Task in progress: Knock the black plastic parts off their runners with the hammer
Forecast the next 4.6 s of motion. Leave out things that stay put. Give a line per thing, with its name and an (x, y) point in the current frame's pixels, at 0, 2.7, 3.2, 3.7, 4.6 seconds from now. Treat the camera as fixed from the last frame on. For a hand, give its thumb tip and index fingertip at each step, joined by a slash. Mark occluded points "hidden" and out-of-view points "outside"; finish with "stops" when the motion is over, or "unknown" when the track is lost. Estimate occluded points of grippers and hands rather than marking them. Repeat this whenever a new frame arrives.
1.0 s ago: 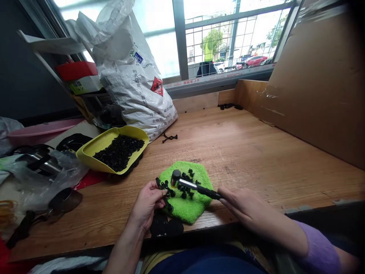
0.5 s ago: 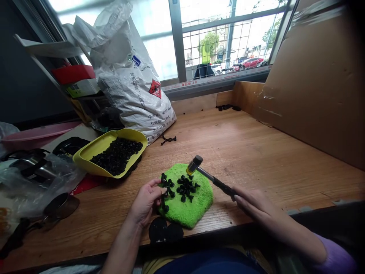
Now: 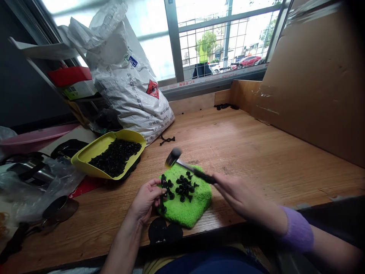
hammer with black handle: (197, 173) hidden (250, 164) (249, 167) (252, 169)
black plastic runner with parts: (167, 139) (171, 132) (169, 150) (155, 174) (177, 194)
left hand: (168, 189)/(165, 183) (172, 138)/(167, 136) (160, 157)/(162, 156) (154, 182)/(150, 177) (175, 193)/(172, 187)

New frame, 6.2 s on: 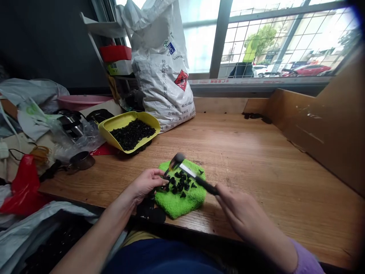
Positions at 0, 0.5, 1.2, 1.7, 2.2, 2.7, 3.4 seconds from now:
hammer with black handle: (199, 180) (198, 181) (207, 191) (256, 184) (231, 192) stops
black plastic runner with parts: (165, 181) (164, 180) (164, 186) (157, 183) (164, 183) (162, 187) (163, 190)
left hand: (170, 184)/(168, 178) (170, 183)/(167, 179) (171, 185)/(164, 180) (162, 183)/(158, 177) (171, 181)/(163, 176) (166, 184)/(162, 180) (169, 186)/(162, 184)
right hand: (216, 197)/(219, 203) (214, 194)/(215, 202) (224, 210)/(221, 216) (266, 201)/(253, 205) (248, 215)/(232, 206) (247, 214)/(236, 216) (245, 213)/(231, 205)

